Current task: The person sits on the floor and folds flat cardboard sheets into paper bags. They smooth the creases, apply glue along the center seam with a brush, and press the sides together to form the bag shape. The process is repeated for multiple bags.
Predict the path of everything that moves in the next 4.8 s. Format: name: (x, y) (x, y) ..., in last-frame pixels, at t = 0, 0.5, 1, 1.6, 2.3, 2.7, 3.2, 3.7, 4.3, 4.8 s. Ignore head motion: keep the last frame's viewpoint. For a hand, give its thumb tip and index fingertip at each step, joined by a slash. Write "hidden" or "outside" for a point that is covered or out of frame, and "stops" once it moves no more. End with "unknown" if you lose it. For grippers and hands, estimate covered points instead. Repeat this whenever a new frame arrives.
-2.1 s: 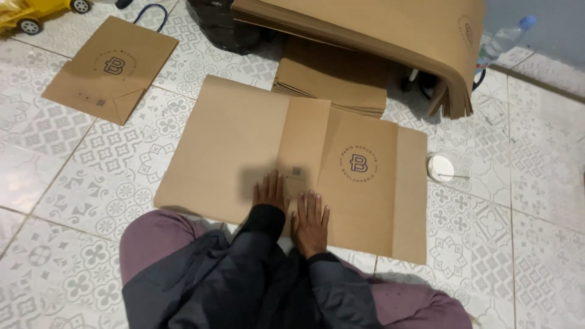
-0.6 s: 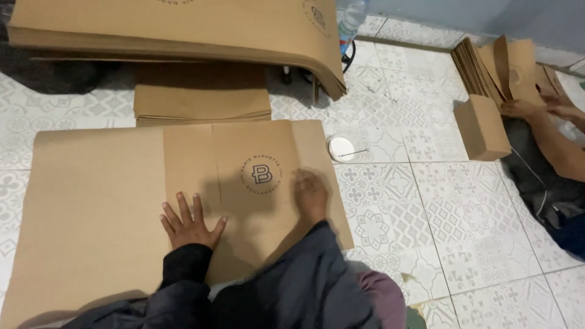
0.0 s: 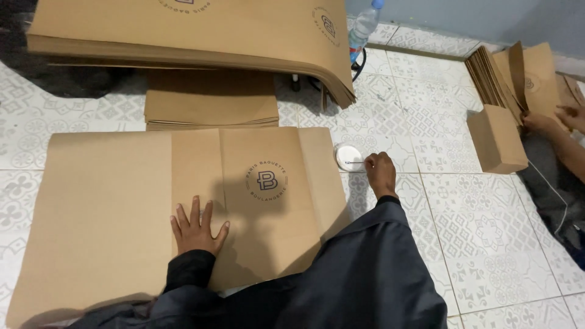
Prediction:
brown paper bag sheet with logo: (245, 203) (246, 203) (236, 204) (212, 210) (233, 202) stops
thin glue brush: (360, 162) (359, 168) (365, 169) (263, 145) (212, 140) (214, 147) (215, 138) (214, 165) (213, 179) (212, 151)
left hand: (228, 225)/(210, 203) (233, 230)/(216, 197) (165, 215)/(166, 182) (222, 261)/(227, 235) (221, 256)/(221, 232) stops
right hand: (367, 165)/(367, 166) (365, 171)/(363, 173) (367, 171)/(370, 172) (273, 152)/(275, 150) (232, 140)/(227, 141) (233, 144)/(229, 145) (235, 136)/(231, 137) (233, 161)/(230, 162) (232, 173)/(229, 174) (231, 148)/(222, 147)

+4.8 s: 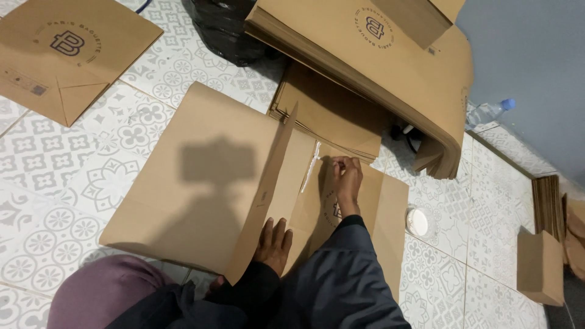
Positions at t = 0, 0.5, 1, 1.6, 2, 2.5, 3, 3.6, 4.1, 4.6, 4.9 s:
thin glue brush: (327, 161) (315, 199) (320, 193) (320, 186) (312, 206) (308, 222) (312, 211) (304, 244) (308, 228) (296, 252) (293, 256)
left hand: (280, 253)/(290, 231) (282, 252)/(289, 232) (281, 248)/(287, 229) (279, 247)/(286, 230) (277, 248)/(286, 230) (278, 245)/(284, 230) (278, 246)/(284, 231) (278, 241)/(283, 228) (277, 242)/(283, 227) (278, 238)/(284, 225) (279, 237)/(284, 226)
right hand: (340, 165)/(334, 160) (328, 205)/(321, 201) (333, 199)/(330, 197) (331, 188)/(329, 187) (325, 210)/(324, 209) (322, 227)/(321, 226) (326, 214)/(325, 213) (318, 248)/(317, 250) (320, 234)/(321, 237) (304, 266)/(304, 266) (297, 272)/(298, 275)

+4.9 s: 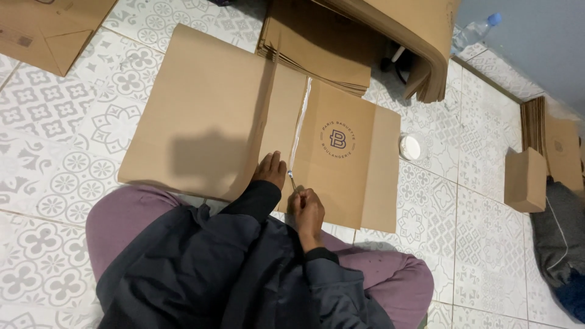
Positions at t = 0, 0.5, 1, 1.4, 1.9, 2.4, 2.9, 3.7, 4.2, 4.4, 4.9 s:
thin glue brush: (293, 183) (289, 193) (287, 195) (285, 201) (285, 202) (285, 207) (285, 212) stops
left hand: (279, 173)/(282, 163) (277, 176)/(283, 162) (278, 173)/(283, 160) (277, 174)/(283, 160) (274, 179)/(282, 160) (272, 187)/(281, 159) (272, 196)/(281, 160) (273, 201)/(282, 160) stops
right hand: (299, 196)/(300, 199) (291, 207)/(294, 209) (289, 211)/(291, 213) (287, 215)/(289, 217) (289, 218)/(288, 217) (291, 221)/(288, 223) (293, 226)/(290, 228) (295, 226)/(293, 227) stops

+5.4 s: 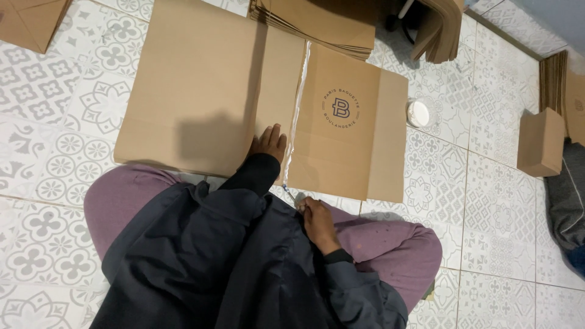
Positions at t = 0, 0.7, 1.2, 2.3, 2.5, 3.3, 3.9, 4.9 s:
thin glue brush: (292, 196) (301, 189) (419, 133) (422, 123) stops
left hand: (273, 179)/(283, 136) (303, 157)/(305, 134) (262, 115)/(250, 99) (282, 137)/(269, 112) (284, 140)/(271, 115) (288, 102)/(282, 80) (303, 75)/(299, 51) (308, 61)/(308, 40)
right hand: (307, 208)/(300, 207) (317, 197)/(315, 193) (418, 145)/(419, 144) (348, 151)/(354, 138) (297, 155)/(304, 136) (274, 157)/(287, 133) (274, 156)/(284, 131) (273, 159)/(282, 141)

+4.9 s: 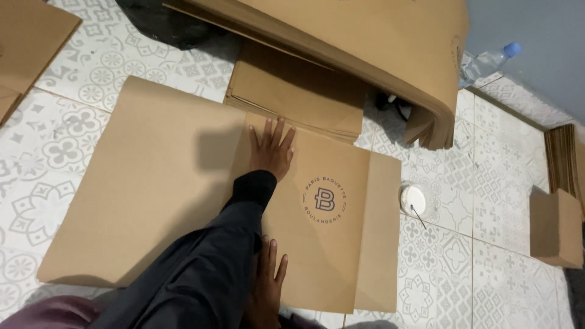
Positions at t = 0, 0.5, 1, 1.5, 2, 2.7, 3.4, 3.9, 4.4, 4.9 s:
right hand: (243, 270)/(255, 248) (243, 273)/(259, 245) (245, 272)/(259, 248) (265, 248)/(266, 230) (291, 155)/(292, 137) (293, 157)/(290, 142) (294, 157)/(293, 140) (296, 166)/(288, 157) (295, 165)/(287, 158) (295, 154)/(299, 125)

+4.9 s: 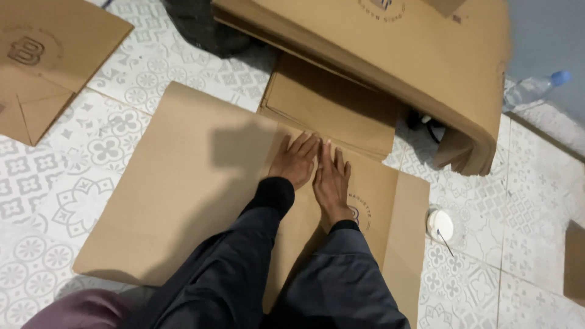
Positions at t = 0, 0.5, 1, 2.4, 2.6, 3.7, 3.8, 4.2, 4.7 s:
left hand: (313, 162)/(319, 145) (312, 162)/(319, 146) (311, 163)/(318, 146) (301, 198)/(311, 178) (300, 198)/(311, 178) (306, 199)/(311, 177) (305, 198)/(311, 177) (305, 198)/(311, 178) (287, 268)/(294, 241)
right hand: (323, 169)/(330, 142) (324, 173)/(335, 151) (312, 203)/(317, 180) (310, 192)/(313, 173) (309, 201)/(310, 184) (316, 200)/(316, 180) (314, 208)/(312, 190) (294, 255)/(299, 236) (296, 256)/(300, 238)

